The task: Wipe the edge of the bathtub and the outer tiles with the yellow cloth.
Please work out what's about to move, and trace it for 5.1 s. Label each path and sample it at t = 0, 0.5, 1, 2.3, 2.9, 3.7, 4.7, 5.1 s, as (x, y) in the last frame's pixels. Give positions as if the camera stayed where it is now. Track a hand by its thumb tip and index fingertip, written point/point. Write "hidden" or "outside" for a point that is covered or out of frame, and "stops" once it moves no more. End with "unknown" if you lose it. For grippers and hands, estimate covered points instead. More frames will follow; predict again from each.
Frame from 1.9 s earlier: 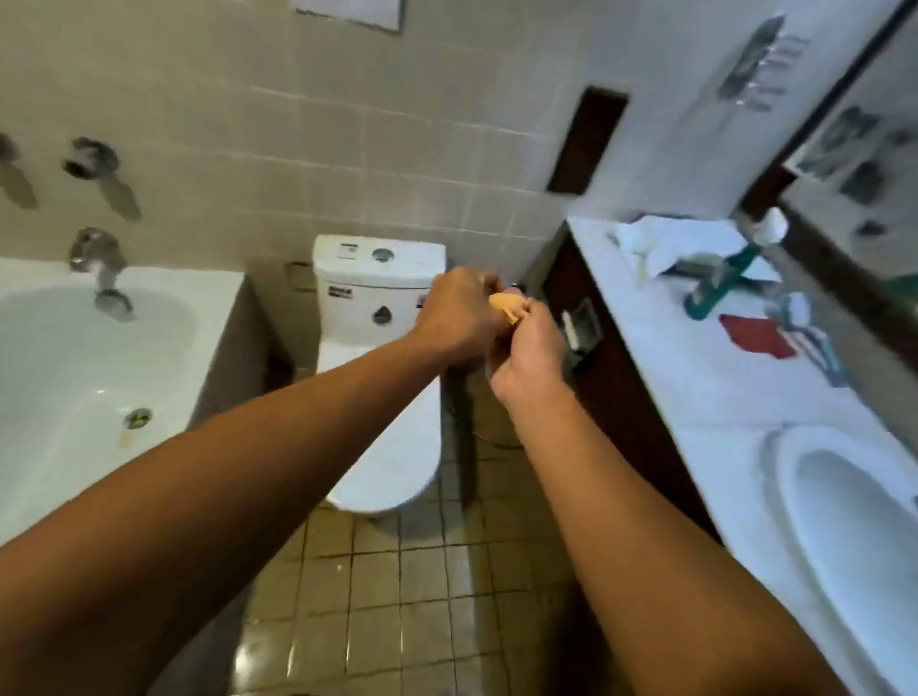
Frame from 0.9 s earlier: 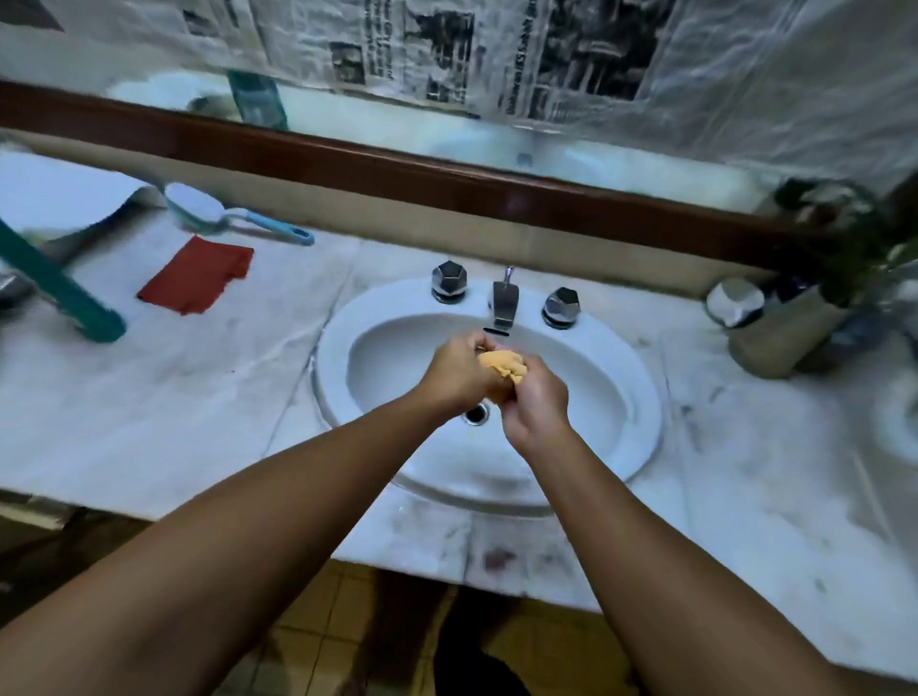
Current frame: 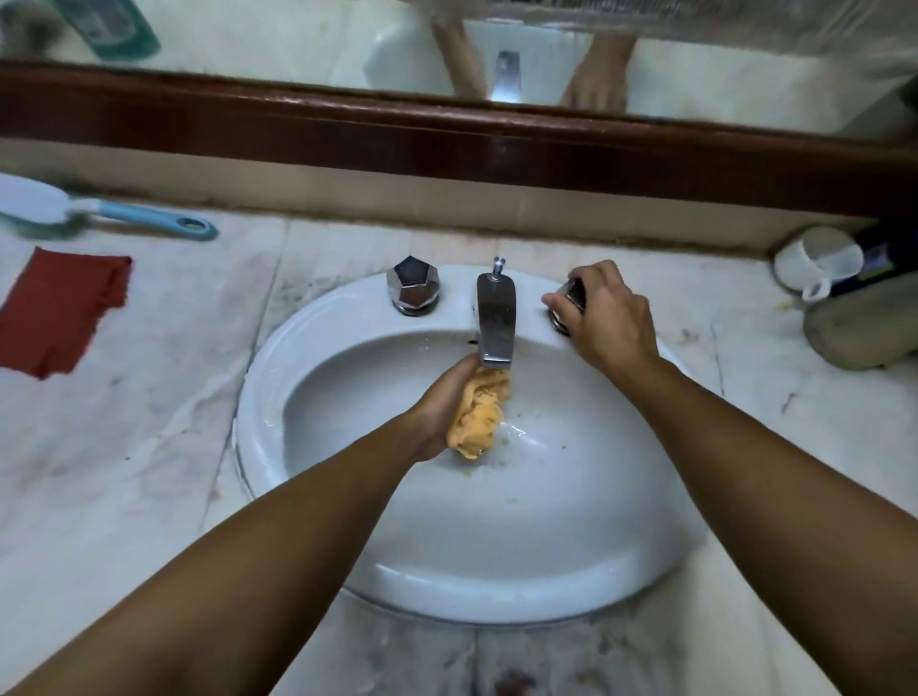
yellow cloth: (478, 413) (501, 410) (487, 419) (472, 409) (479, 406) (467, 405) (473, 410) (469, 414)
left hand: (496, 357)/(504, 386) (497, 374)/(511, 404) (476, 375)/(489, 395) (466, 356)/(468, 383) (485, 368)/(489, 380) (448, 371)/(446, 374) (471, 387)/(480, 379) (465, 395)/(470, 376)
right hand: (552, 294)/(574, 280) (578, 321)/(579, 294) (499, 396)/(495, 407) (486, 391)/(487, 387) (481, 408)/(481, 405) (477, 400)/(486, 409) (495, 421)/(503, 416) (489, 394)/(473, 387)

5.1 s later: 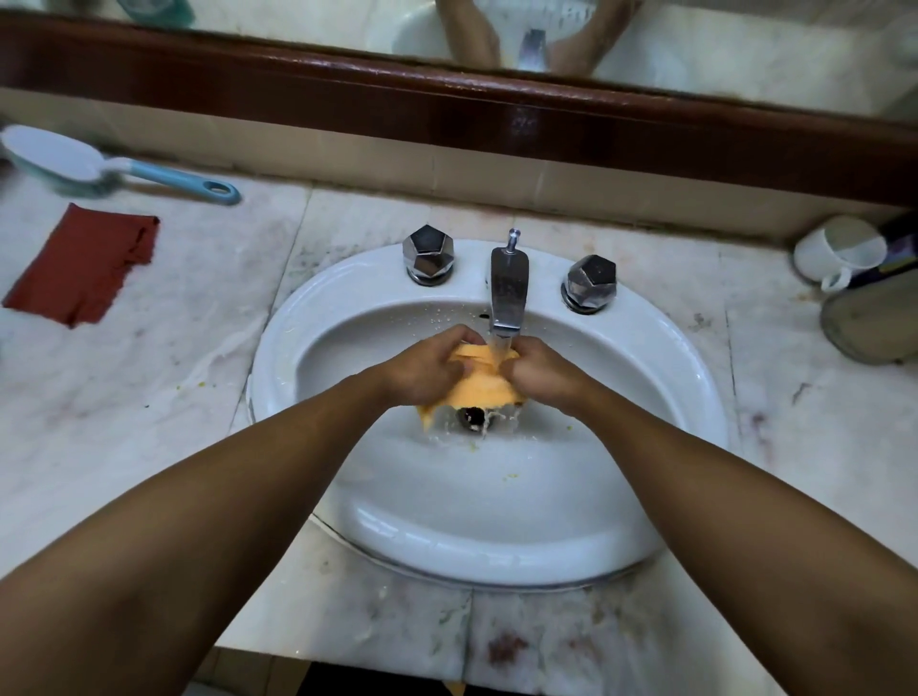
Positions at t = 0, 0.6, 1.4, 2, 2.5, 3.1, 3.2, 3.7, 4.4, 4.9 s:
yellow cloth: (476, 383) (496, 379) (495, 373) (494, 407) (479, 443) (477, 420) (478, 419) (474, 401) (499, 382) (492, 401)
left hand: (473, 364)/(479, 347) (496, 388)/(499, 373) (484, 367)/(477, 375) (434, 389)/(480, 355) (458, 419)/(464, 398) (473, 425)/(462, 416) (468, 424)/(463, 419) (478, 421)/(471, 403) (477, 382)/(496, 368) (501, 345)/(511, 362)
right hand: (497, 365)/(482, 357) (490, 380)/(497, 369) (494, 386)/(504, 381) (484, 426)/(476, 420) (439, 470)/(462, 451) (477, 420)/(482, 412) (484, 418)/(485, 413) (483, 404)/(489, 389) (513, 356)/(510, 351) (503, 336)/(489, 355)

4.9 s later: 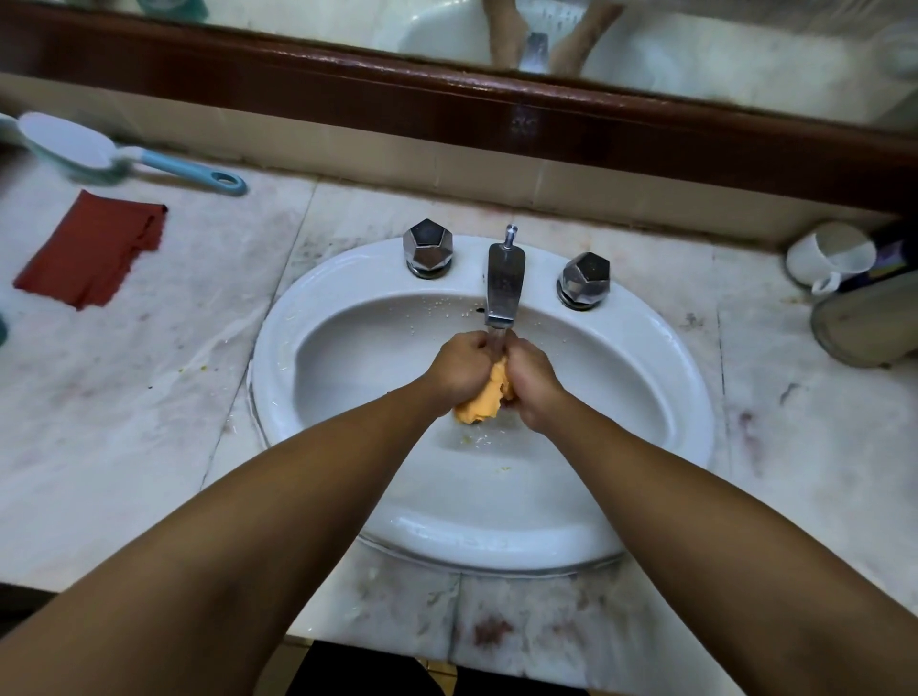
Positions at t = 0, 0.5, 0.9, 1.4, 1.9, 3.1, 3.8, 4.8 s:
yellow cloth: (486, 393) (487, 400) (490, 394) (494, 367) (434, 365) (419, 411) (98, 657) outside
left hand: (496, 338)/(505, 355) (498, 333)/(512, 355) (484, 331)/(496, 362) (483, 322)/(479, 365) (418, 319)/(417, 354) (438, 397)/(428, 388) (34, 614)/(54, 624) outside
right hand: (498, 330)/(485, 349) (518, 319)/(498, 339) (485, 338)/(479, 348) (508, 337)/(498, 348) (490, 368)/(476, 356) (493, 391)/(516, 369) outside/(50, 662) outside

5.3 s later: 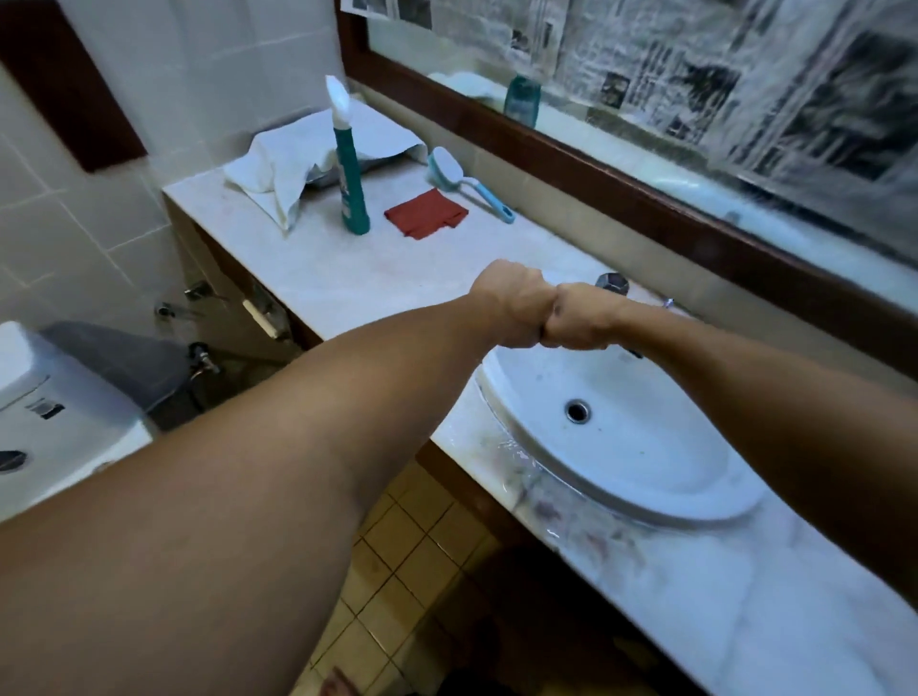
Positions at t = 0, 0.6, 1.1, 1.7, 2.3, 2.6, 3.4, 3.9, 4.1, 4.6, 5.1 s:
yellow cloth: hidden hidden (490, 325) outside outside hidden hidden outside outside outside outside
left hand: (540, 318)/(530, 309) (545, 353)/(552, 344) (497, 351)/(473, 341) outside unknown
right hand: (550, 334)/(559, 340) (553, 340)/(582, 336) (497, 347)/(495, 318) outside outside unknown

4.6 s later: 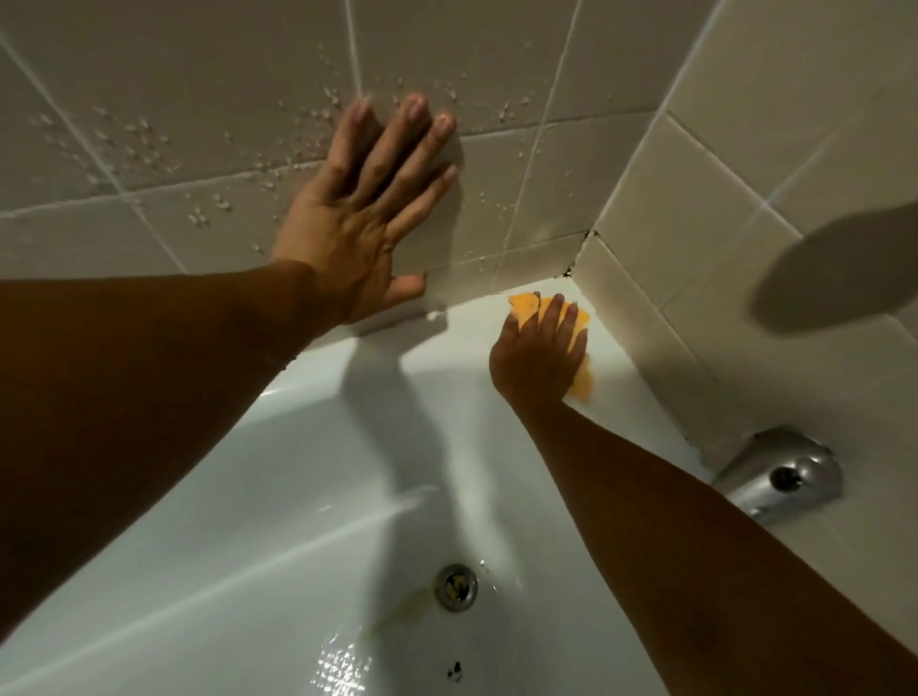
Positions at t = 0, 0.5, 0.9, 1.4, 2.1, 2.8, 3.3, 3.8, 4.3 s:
yellow cloth: (554, 333) (565, 323) (555, 335) (503, 333) (541, 314) (380, 364) (166, 433) outside outside
left hand: (446, 288)/(460, 161) (444, 284)/(458, 157) (449, 280)/(462, 157) (451, 282)/(462, 156) (450, 293)/(468, 167) (158, 535)/(186, 455) outside outside outside
right hand: (511, 324)/(532, 319) (525, 307)/(559, 295) (543, 340)/(565, 325) (477, 352)/(488, 318) (497, 307)/(534, 289) (354, 380)/(374, 344) (125, 466)/(132, 410) outside outside

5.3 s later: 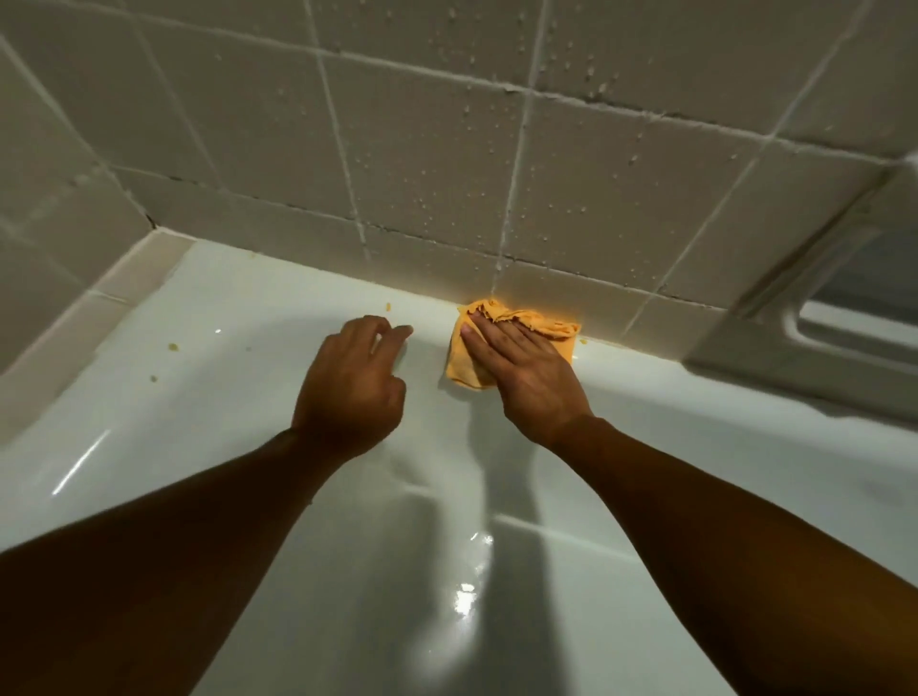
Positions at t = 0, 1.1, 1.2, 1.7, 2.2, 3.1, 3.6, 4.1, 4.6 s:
yellow cloth: (509, 340) (246, 277) (229, 277) (193, 312) (140, 343) (184, 271) (177, 216) (154, 294) (133, 337)
left hand: (387, 379)/(397, 335) (73, 335)/(94, 309) (72, 335)/(96, 307) (65, 333)/(91, 304) (53, 333)/(78, 306) (38, 324)/(66, 298) (41, 323)/(64, 291) (51, 324)/(51, 283) (13, 329)/(47, 287)
right hand: (505, 373)/(471, 324) (213, 296)/(219, 269) (193, 296)/(200, 273) (159, 325)/(157, 301) (82, 369)/(133, 312) (140, 288)/(157, 247) (186, 217)/(196, 207) (109, 308)/(114, 292) (67, 341)/(82, 336)

